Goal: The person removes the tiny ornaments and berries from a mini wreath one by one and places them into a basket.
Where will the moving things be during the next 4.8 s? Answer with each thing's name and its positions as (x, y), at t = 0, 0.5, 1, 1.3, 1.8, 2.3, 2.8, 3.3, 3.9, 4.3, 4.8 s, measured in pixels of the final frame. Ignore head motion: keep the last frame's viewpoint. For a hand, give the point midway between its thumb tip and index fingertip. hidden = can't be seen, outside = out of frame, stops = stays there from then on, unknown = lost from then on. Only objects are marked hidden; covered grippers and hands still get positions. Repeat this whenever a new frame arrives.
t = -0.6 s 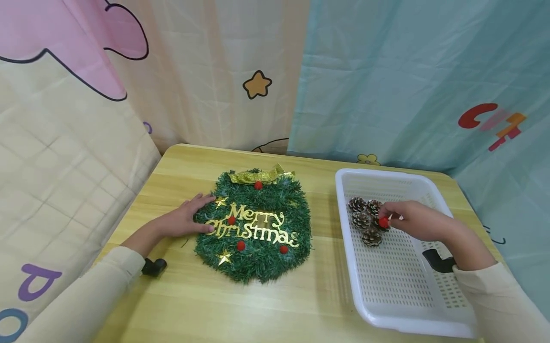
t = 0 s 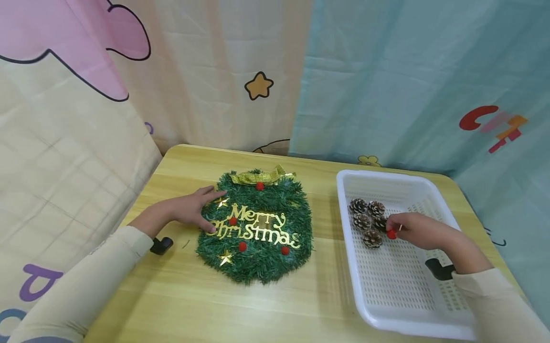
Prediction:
small red pom-pom berry: (392, 234) (391, 238) (397, 245) stops
right hand: (392, 236) (392, 240) (396, 244) (396, 248) (395, 249) (394, 246) (381, 237) (356, 238) (322, 246) (298, 244) (288, 244)

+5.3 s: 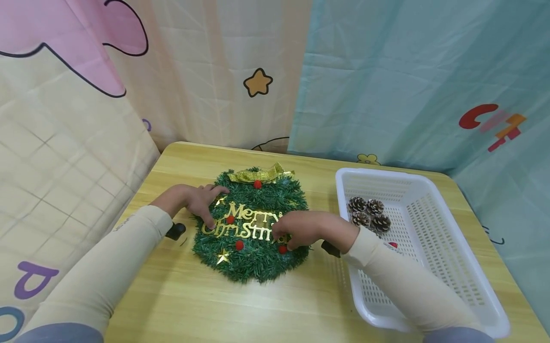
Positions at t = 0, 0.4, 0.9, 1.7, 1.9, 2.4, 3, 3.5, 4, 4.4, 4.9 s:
small red pom-pom berry: (283, 250) (283, 250) (282, 249) (279, 248) (279, 247) (284, 239) (301, 233) (333, 234) (359, 233) (378, 232) (398, 228)
right hand: (283, 246) (283, 249) (281, 252) (279, 248) (279, 245) (283, 241) (300, 238) (331, 241) (358, 238) (378, 237) (397, 232)

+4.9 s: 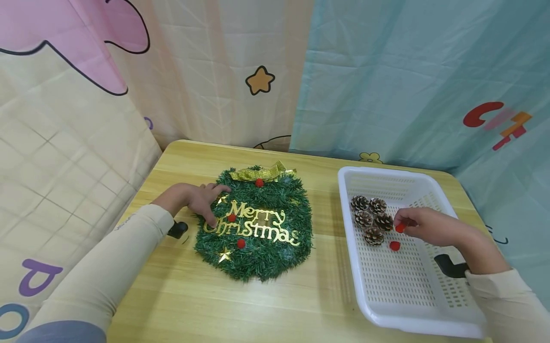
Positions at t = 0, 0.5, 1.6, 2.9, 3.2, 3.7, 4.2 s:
small red pom-pom berry: (400, 228) (401, 232) (397, 236) stops
right hand: (399, 231) (402, 236) (399, 240) (392, 222) (386, 215) (359, 207) (324, 206)

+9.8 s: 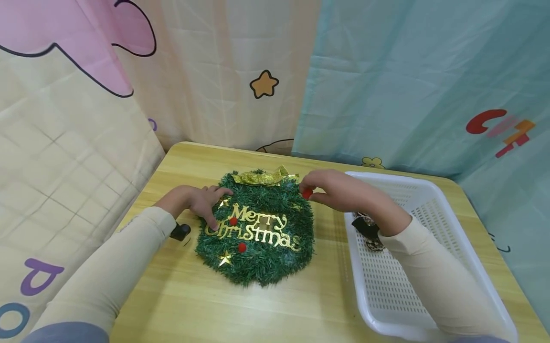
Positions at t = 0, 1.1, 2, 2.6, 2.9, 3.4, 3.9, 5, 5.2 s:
small red pom-pom berry: (307, 193) (367, 237) (401, 240) (409, 249) (409, 251) (406, 253) stops
right hand: (304, 201) (364, 245) (398, 249) (406, 253) (408, 254) (408, 254) (409, 254) (402, 243) (397, 238)

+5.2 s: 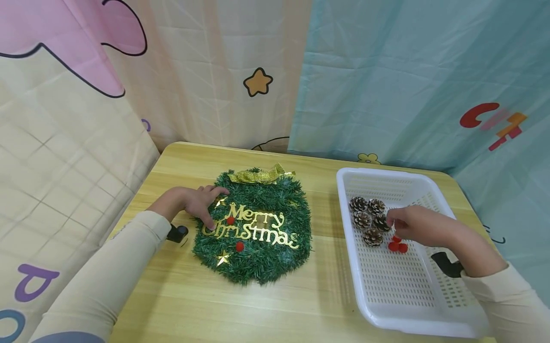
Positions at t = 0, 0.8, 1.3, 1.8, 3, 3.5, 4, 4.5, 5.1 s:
right hand: (393, 233) (341, 219) (314, 217) (279, 223) (239, 239) (237, 247) (237, 251) (238, 249) (239, 243)

